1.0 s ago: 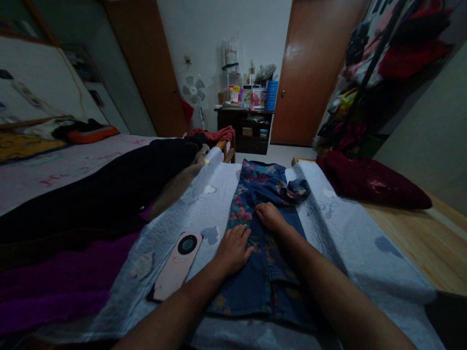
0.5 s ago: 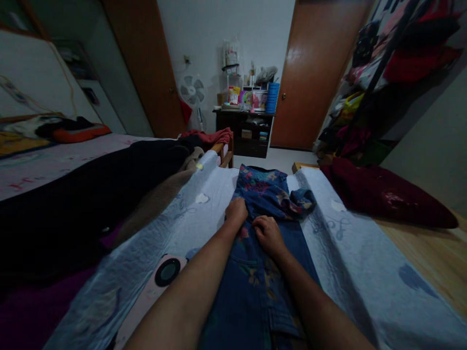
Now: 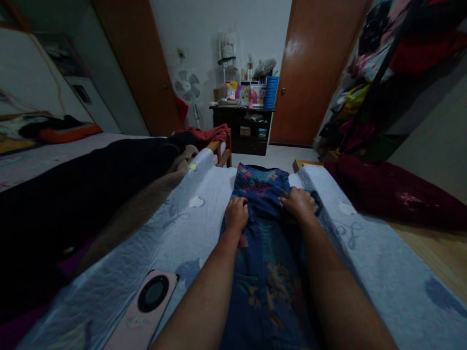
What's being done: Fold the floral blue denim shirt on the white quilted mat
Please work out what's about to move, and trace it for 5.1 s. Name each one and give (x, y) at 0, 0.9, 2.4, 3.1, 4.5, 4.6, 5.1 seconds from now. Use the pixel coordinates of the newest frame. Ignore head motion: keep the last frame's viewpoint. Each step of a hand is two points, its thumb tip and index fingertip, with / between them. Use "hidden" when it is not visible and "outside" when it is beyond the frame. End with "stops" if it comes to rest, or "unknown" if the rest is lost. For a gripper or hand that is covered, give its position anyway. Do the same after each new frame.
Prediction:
floral blue denim shirt: (267, 251) (269, 248) (268, 246) (268, 241) (264, 236) stops
right hand: (283, 198)/(289, 193) (268, 207)/(263, 203) (309, 189)/(314, 183) (259, 180)/(262, 181) (242, 175)/(240, 167) (242, 174)/(242, 166) (240, 173)/(237, 172)

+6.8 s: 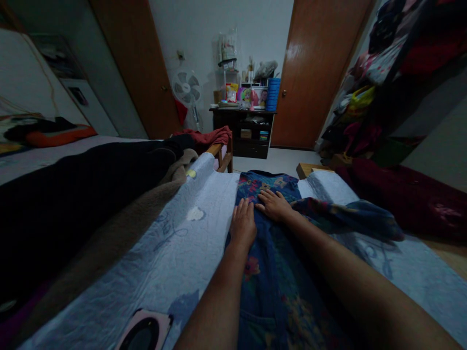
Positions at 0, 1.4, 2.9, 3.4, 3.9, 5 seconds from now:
floral blue denim shirt: (276, 261) (280, 260) (285, 263) (286, 262) (286, 262) (281, 261)
left hand: (249, 217)/(252, 205) (276, 213)/(266, 200) (291, 212)/(287, 202) (299, 231)/(290, 201) (298, 233)/(290, 199) (276, 205)/(279, 206)
right hand: (257, 205)/(257, 196) (315, 221)/(307, 219) (421, 211)/(426, 216) (405, 251)/(399, 233) (443, 221)/(432, 221) (365, 225)/(369, 225)

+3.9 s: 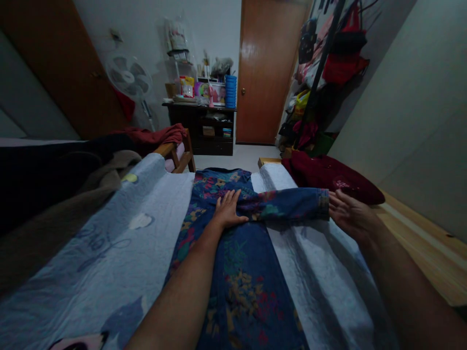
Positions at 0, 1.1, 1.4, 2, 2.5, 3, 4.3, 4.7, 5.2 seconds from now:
left hand: (248, 220)/(240, 191) (228, 198)/(232, 199) (228, 205)/(232, 201) (233, 212)/(230, 210) (224, 214)/(231, 213) (232, 218)/(238, 216) (222, 200)/(216, 192) (229, 204)/(216, 192) (209, 201)/(209, 193)
right hand: (328, 192)/(325, 193) (294, 204)/(299, 203) (302, 191)/(303, 194) (253, 218)/(252, 220) (253, 224)/(253, 222) (249, 191)/(249, 190) (255, 188)/(256, 189) (236, 185)/(233, 182) (231, 187)/(229, 183)

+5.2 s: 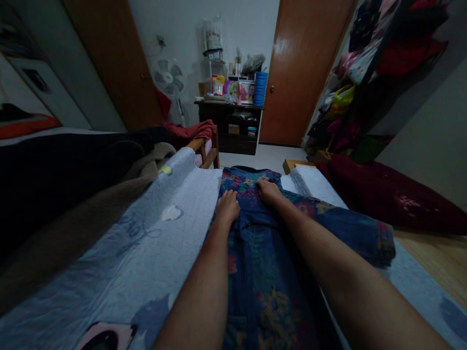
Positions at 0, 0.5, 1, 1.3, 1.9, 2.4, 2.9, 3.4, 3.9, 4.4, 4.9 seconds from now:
left hand: (236, 201)/(237, 193) (245, 201)/(237, 192) (242, 202)/(238, 193) (244, 203)/(239, 193) (226, 187)/(219, 180) (222, 183)/(220, 178) (249, 189)/(244, 181) (248, 205)/(243, 194) (254, 214)/(245, 198) (303, 240)/(304, 242) (303, 247)/(306, 241)
right hand: (260, 189)/(256, 184) (262, 181)/(260, 181) (268, 198)/(264, 198) (257, 206)/(258, 196) (248, 207)/(249, 199) (251, 204)/(251, 200) (252, 205)/(259, 195) (258, 203)/(260, 191) (276, 208)/(279, 203) (323, 204)/(322, 204) (329, 198)/(327, 197)

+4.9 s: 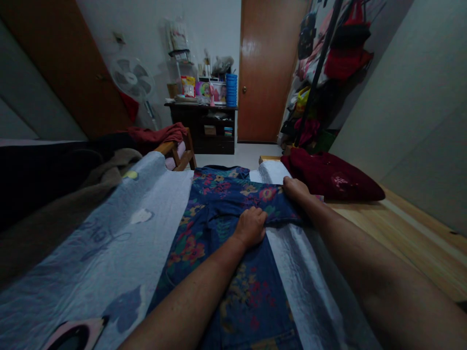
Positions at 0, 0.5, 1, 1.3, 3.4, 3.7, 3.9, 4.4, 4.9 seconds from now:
floral blue denim shirt: (225, 235) (224, 237) (225, 241) (226, 243) (219, 251) (218, 252) (219, 250) stops
left hand: (262, 227)/(265, 222) (266, 228)/(271, 224) (280, 235)/(283, 214) (286, 243)/(300, 219) (193, 210)/(198, 205) unknown
right hand: (285, 185)/(284, 184) (296, 193)/(297, 191) (309, 187)/(311, 188) (308, 200)/(305, 199) (220, 206)/(221, 202) (219, 209)/(219, 203) (219, 208)/(219, 203) (216, 209)/(218, 203) (218, 207)/(223, 201)

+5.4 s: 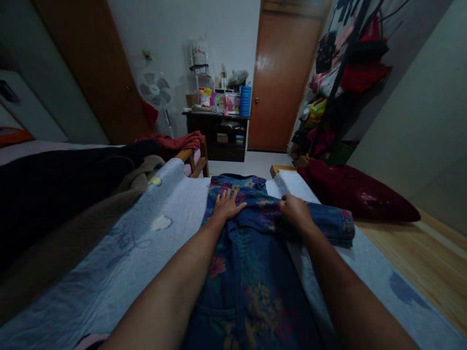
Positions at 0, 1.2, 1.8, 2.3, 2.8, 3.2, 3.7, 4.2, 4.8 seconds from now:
floral blue denim shirt: (244, 257) (240, 271) (238, 282) (239, 284) (239, 263) (238, 258) stops
left hand: (245, 203)/(236, 191) (228, 190)/(236, 196) (221, 245)/(222, 233) (204, 308)/(217, 258) unknown
right hand: (281, 203)/(280, 203) (247, 285)/(243, 292) (255, 249)/(255, 251) unknown

